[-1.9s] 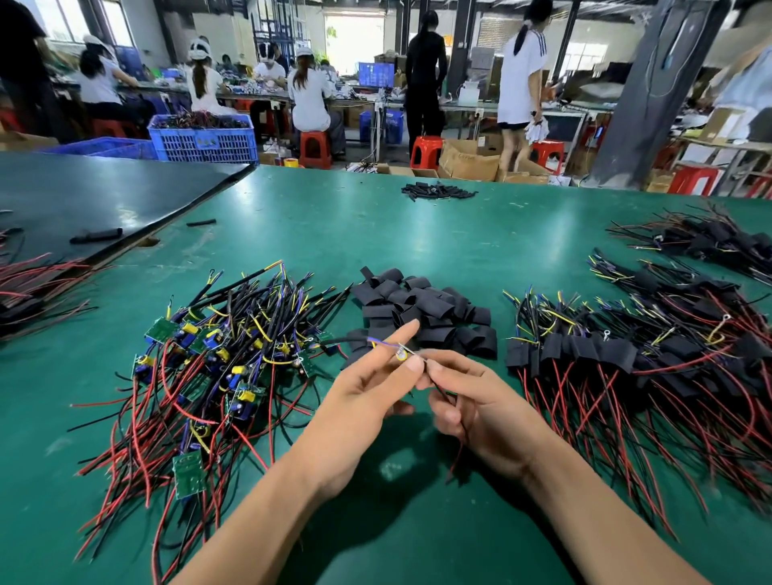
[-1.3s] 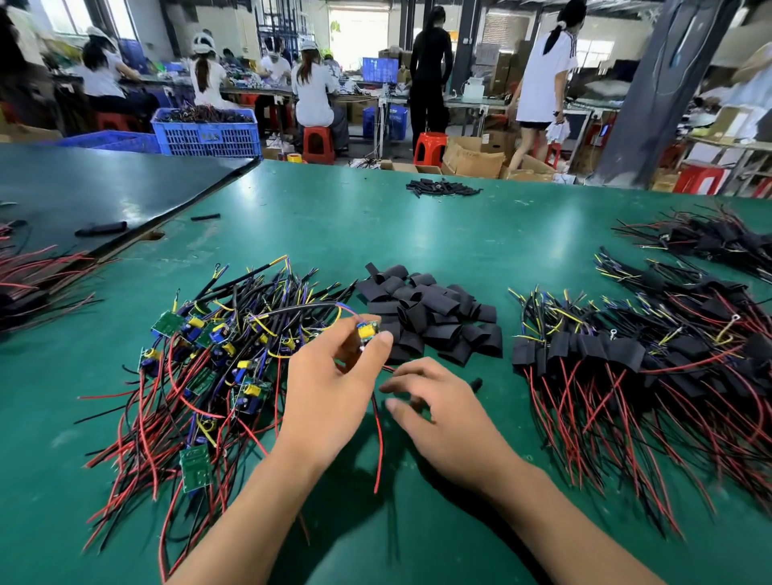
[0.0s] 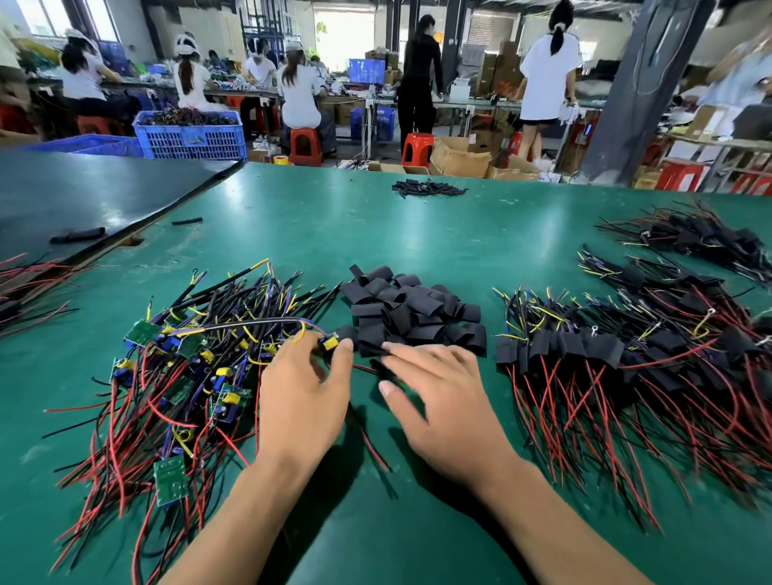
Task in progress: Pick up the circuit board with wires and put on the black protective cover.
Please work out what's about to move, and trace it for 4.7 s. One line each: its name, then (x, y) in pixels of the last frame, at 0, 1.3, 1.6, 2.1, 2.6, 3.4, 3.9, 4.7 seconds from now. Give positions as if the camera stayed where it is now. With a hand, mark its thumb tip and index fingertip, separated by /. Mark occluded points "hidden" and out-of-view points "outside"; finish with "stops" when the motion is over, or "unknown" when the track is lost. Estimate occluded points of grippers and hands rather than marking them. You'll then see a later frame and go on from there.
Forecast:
small circuit board with wires: (328, 344) (322, 341) (308, 343) (303, 341) (347, 333) (386, 344) (385, 343) (390, 348)
black protective sleeve: hidden (434, 345) (445, 341) (435, 351) (423, 344) (416, 342) (412, 343) (399, 348)
left hand: (349, 342)/(336, 365) (342, 347)/(336, 346) (326, 345)/(315, 340) (322, 341)/(301, 332) (357, 335)/(359, 334) (375, 347)/(385, 346) (373, 343)/(388, 340) (380, 354)/(384, 340)
right hand: (387, 381)/(388, 366) (432, 347)/(447, 327) (443, 340)/(462, 326) (428, 355)/(444, 337) (419, 351)/(445, 320) (419, 351)/(431, 322) (413, 352)/(427, 325) (415, 350)/(411, 332)

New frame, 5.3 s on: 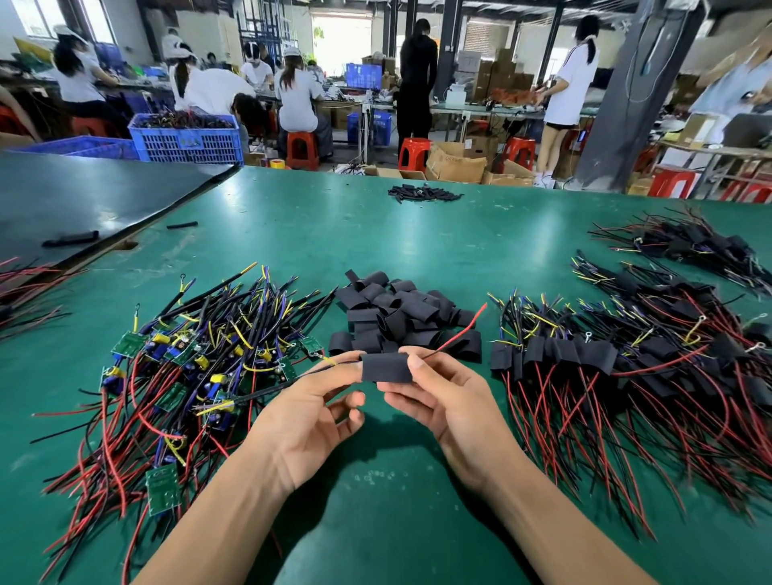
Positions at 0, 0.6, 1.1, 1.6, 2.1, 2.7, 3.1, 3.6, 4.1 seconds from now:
small circuit board with wires: (382, 368) (376, 397) (476, 326) (530, 340) stops
black protective sleeve: (387, 368) (379, 398) (476, 326) (530, 340) stops
small circuit board with wires: (310, 346) (310, 346) (310, 346) (310, 346) (310, 346) (310, 346) (310, 346) (305, 361) (312, 355)
black protective sleeve: hidden hidden hidden hidden (377, 370) (377, 370) (377, 370) (373, 389) (370, 389)
left hand: (367, 372)/(368, 355) (365, 392)/(360, 376) (379, 379)/(372, 389) (325, 381)/(333, 360) (324, 384)/(351, 359) (347, 387)/(333, 387) (326, 385)/(320, 372) (343, 402)/(333, 389) (320, 368)/(323, 352)
right hand: (409, 360)/(397, 356) (378, 390)/(360, 404) (489, 323)/(453, 328) (471, 340)/(455, 350) (406, 377)/(394, 372) (384, 401)/(376, 377) (372, 407)/(371, 376) (380, 403)/(371, 376) (374, 413)/(364, 388)

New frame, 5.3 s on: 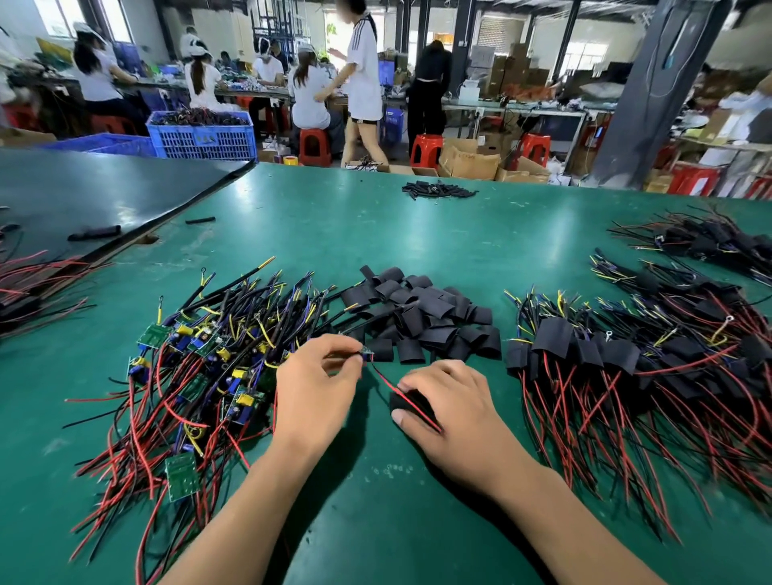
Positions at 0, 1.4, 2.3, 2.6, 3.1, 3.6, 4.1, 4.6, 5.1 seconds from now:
small circuit board with wires: (363, 355) (403, 333) (400, 346) (413, 336) (352, 334) (359, 355) (343, 353) (339, 351) (362, 340)
black protective sleeve: (410, 404) (468, 345) (470, 406) (455, 399) (448, 370) (448, 353) (475, 343) (466, 347) (450, 345)
left hand: (353, 360)/(363, 351) (347, 343)/(342, 343) (393, 347)/(427, 327) (413, 347)/(426, 350) (362, 333)/(362, 333) (376, 356)/(356, 351) (366, 362)/(339, 353) (360, 360)/(338, 353) (374, 343)/(358, 340)
right hand: (397, 409)/(396, 388) (475, 324)/(445, 319) (458, 388)/(436, 398) (445, 384)/(424, 390) (447, 354)/(423, 353) (448, 348)/(440, 333) (474, 341)/(483, 331) (462, 345)/(466, 334) (453, 345)/(461, 323)

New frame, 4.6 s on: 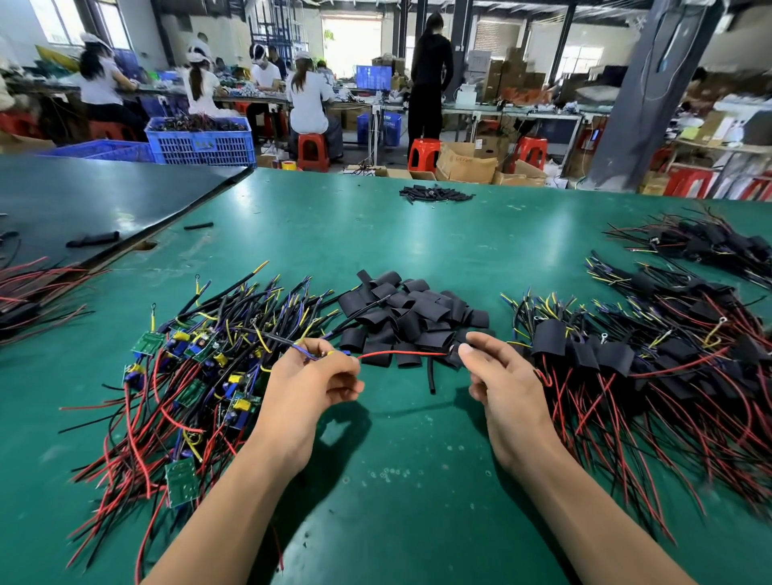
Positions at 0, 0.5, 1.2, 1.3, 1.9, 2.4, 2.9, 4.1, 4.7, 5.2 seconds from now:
small circuit board with wires: (334, 356) (357, 345) (363, 362) (366, 363) (378, 373) (410, 371) (396, 355) (393, 356) (395, 361) (399, 361)
black protective sleeve: (461, 351) (445, 349) (436, 349) (437, 349) (413, 357) (443, 363) (426, 357) (419, 359) (419, 359) (412, 360)
left hand: (356, 365)/(333, 358) (368, 348)/(353, 345) (384, 371)/(357, 361) (386, 371)/(359, 363) (399, 376)/(372, 371) (415, 378)/(414, 368) (395, 359)/(400, 359) (395, 362)/(401, 369) (402, 374)/(404, 373) (387, 363)/(396, 364)
right hand: (457, 349)/(461, 338) (448, 349)/(456, 327) (448, 345)/(425, 336) (450, 344)/(425, 333) (419, 367)/(413, 347) (425, 356)/(424, 347) (413, 352)/(414, 362) (424, 348)/(405, 371) (418, 350)/(403, 366) (429, 344)/(404, 357)

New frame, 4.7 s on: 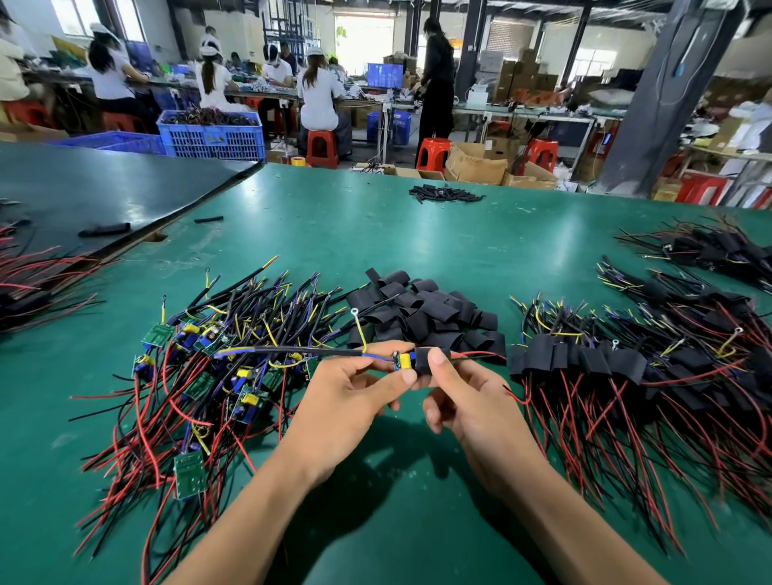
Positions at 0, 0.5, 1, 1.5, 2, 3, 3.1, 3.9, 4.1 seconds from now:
small circuit board with wires: (405, 361) (409, 360) (415, 359) (407, 359) (412, 363) (399, 358) (400, 357) (455, 324) (551, 322)
black protective sleeve: (429, 359) (422, 360) (420, 359) (410, 359) (414, 363) (401, 358) (402, 357) (457, 326) (551, 322)
left hand: (412, 374)/(414, 373) (397, 362)/(406, 363) (397, 362)/(415, 371) (397, 363)/(404, 378) (401, 362)/(410, 377) (386, 361)/(381, 360) (387, 361)/(383, 359) (401, 361)/(403, 358) (404, 372)/(406, 372)
right hand: (429, 350)/(413, 366) (440, 345)/(413, 357) (439, 349)/(410, 346) (431, 359)/(417, 366) (431, 361)/(425, 374) (421, 369)/(414, 365) (423, 369)/(414, 364) (468, 337)/(459, 340) (565, 331)/(533, 336)

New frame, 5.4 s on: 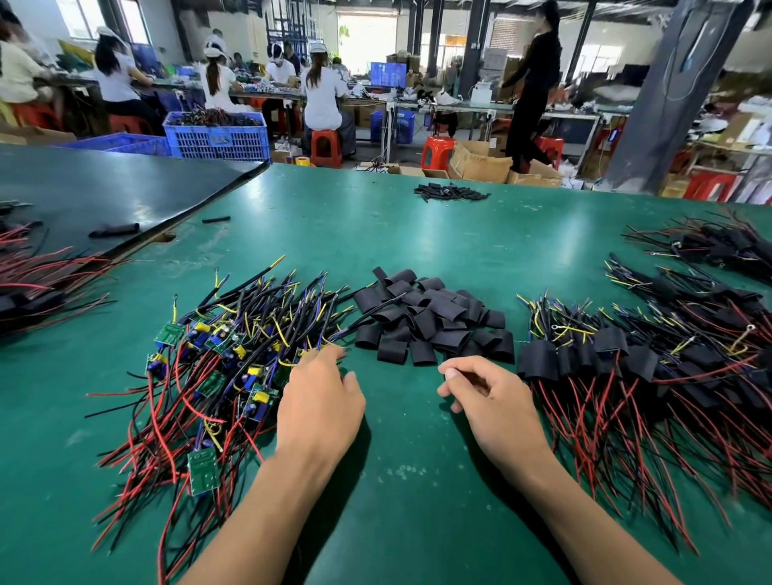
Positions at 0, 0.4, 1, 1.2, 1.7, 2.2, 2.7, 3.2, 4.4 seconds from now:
small circuit board with wires: (328, 365) (328, 365) (328, 365) (328, 365) hidden hidden hidden hidden (430, 345)
left hand: (345, 367)/(338, 346) (344, 365)/(337, 358) (353, 356)/(365, 359) (387, 378)/(389, 351) (381, 387)/(373, 367) (360, 375)/(352, 360) (356, 370)/(343, 348) (339, 361)/(346, 329) (416, 362)/(424, 341)
right hand: (450, 372)/(440, 372) (447, 374)/(437, 373) (446, 375)/(436, 375) (446, 375)/(435, 375) (444, 377)/(434, 376) (445, 377)/(435, 377) (445, 376)/(434, 378) (446, 377)/(435, 377) (430, 364)/(418, 378)

